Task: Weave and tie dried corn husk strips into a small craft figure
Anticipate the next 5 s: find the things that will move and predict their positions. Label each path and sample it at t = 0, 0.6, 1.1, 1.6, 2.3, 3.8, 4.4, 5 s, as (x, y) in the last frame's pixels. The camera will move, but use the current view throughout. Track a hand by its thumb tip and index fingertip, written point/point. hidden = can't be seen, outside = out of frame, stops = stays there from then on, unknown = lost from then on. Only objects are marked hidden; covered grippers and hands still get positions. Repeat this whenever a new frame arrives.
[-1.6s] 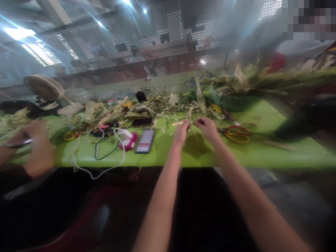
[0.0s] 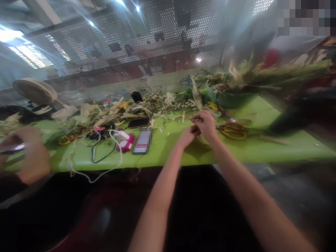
small corn husk strip figure: (195, 127) (185, 121) (185, 120) (191, 121) (185, 119) (188, 120) (187, 120) (176, 120)
left hand: (203, 131)/(203, 131) (182, 117)/(188, 119) (187, 118)/(186, 123) (193, 121)/(193, 127) (187, 118)/(188, 121) (192, 122)/(188, 124) (192, 124)/(191, 127) (178, 117)/(178, 121)
right hand: (193, 118)/(192, 119) (191, 121)/(192, 121) (194, 119)/(194, 121) (193, 118)/(194, 120) (191, 121)/(193, 123) (192, 120)/(192, 121) (194, 118)/(193, 116) (187, 128)/(188, 130)

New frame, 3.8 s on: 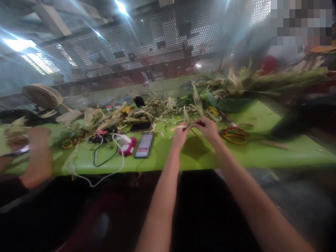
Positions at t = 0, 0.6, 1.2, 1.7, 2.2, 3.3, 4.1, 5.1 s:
small corn husk strip figure: (189, 125) (189, 125) (177, 125) (184, 127) (186, 125) (185, 126) (189, 125) (192, 127)
left hand: (193, 126)/(190, 128) (193, 128)/(193, 131) (179, 121)/(180, 125) unknown
right hand: (193, 125)/(194, 125) (195, 123)/(194, 121) (188, 132)/(190, 135) (185, 132)/(182, 134) (191, 126)/(192, 124) (189, 129)/(186, 127) (193, 125)/(195, 126) (193, 125)/(196, 124)

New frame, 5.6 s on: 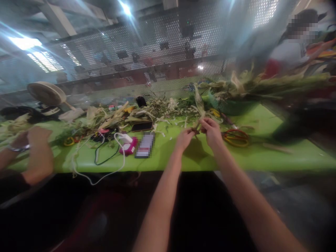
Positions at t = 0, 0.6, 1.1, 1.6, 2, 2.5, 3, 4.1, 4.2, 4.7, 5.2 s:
small corn husk strip figure: (195, 129) (191, 130) (192, 129) (192, 129) (192, 129) (192, 130) (193, 130) (191, 129) (191, 129) (188, 127) (185, 125)
left hand: (196, 132)/(198, 134) (196, 131)/(194, 135) (196, 132)/(193, 136) (196, 132)/(195, 135) (196, 131)/(193, 135) (195, 133)/(194, 136) (198, 132)/(196, 135) (197, 132)/(195, 135) (195, 130)/(194, 134) (193, 129)/(192, 132) (185, 124)/(186, 125)
right hand: (200, 121)/(201, 122) (193, 128)/(194, 128) (195, 127)/(194, 127) (194, 127)/(195, 126) (194, 127)/(195, 128) (194, 128)/(194, 129) (196, 126)/(196, 126) (195, 128)/(193, 119) (197, 126)/(195, 119) (195, 128)/(188, 121) (192, 129)/(189, 125)

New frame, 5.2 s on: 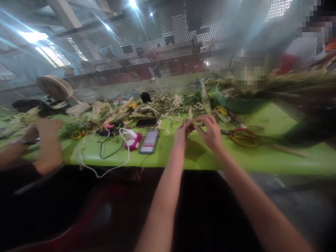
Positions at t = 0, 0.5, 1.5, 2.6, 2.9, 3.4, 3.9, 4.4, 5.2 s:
small corn husk strip figure: (191, 122) (191, 121) (190, 122) (198, 128) (199, 129) (204, 132) (201, 123) (201, 122) (195, 125)
left hand: (191, 121)/(192, 123) (192, 121)/(193, 119) (192, 121)/(193, 125) (203, 127)/(204, 131) (204, 131)/(203, 135) (208, 136)/(211, 136) (200, 122)/(203, 127) (200, 123)/(199, 126) (194, 121)/(193, 127)
right hand: (198, 127)/(195, 122) (192, 128)/(192, 129) (201, 125)/(201, 129) (207, 119)/(212, 112) (199, 124)/(198, 125) (201, 122)/(202, 124) (204, 119)/(204, 118) (203, 119)/(206, 124) (200, 124)/(203, 128)

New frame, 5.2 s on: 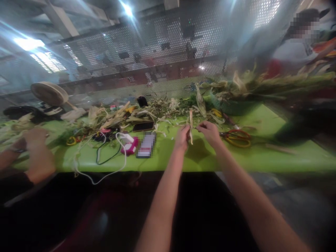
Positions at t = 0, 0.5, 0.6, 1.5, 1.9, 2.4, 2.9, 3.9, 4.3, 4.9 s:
small corn husk strip figure: (191, 127) (190, 126) (190, 126) (197, 131) (199, 131) (197, 133) (194, 126) stops
left hand: (190, 124)/(189, 129) (189, 123)/(190, 125) (189, 123)/(190, 126) (197, 128)/(198, 131) (200, 131)/(202, 135) (200, 134)/(201, 134) unknown
right hand: (196, 126)/(199, 130) (192, 130)/(193, 131) (191, 130)/(193, 133) (196, 125)/(199, 127) (199, 124)/(202, 125) (195, 128)/(195, 129) (200, 122)/(200, 120) (197, 126)/(197, 128) (198, 124)/(199, 126) (199, 122)/(202, 123)

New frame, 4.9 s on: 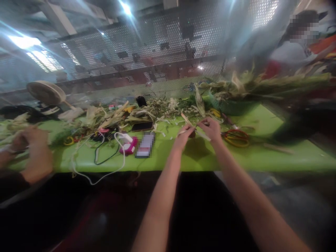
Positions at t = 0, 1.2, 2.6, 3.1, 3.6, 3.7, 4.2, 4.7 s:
small corn husk strip figure: (193, 127) (186, 125) (188, 125) (191, 125) (188, 125) (188, 126) (194, 125) (189, 124)
right hand: (198, 122)/(201, 123) (188, 131)/(190, 136) (187, 134)/(184, 134) (196, 127)/(197, 125) (193, 130)/(192, 128) (194, 130)/(191, 128) (198, 124)/(199, 125) (193, 128)/(194, 125)

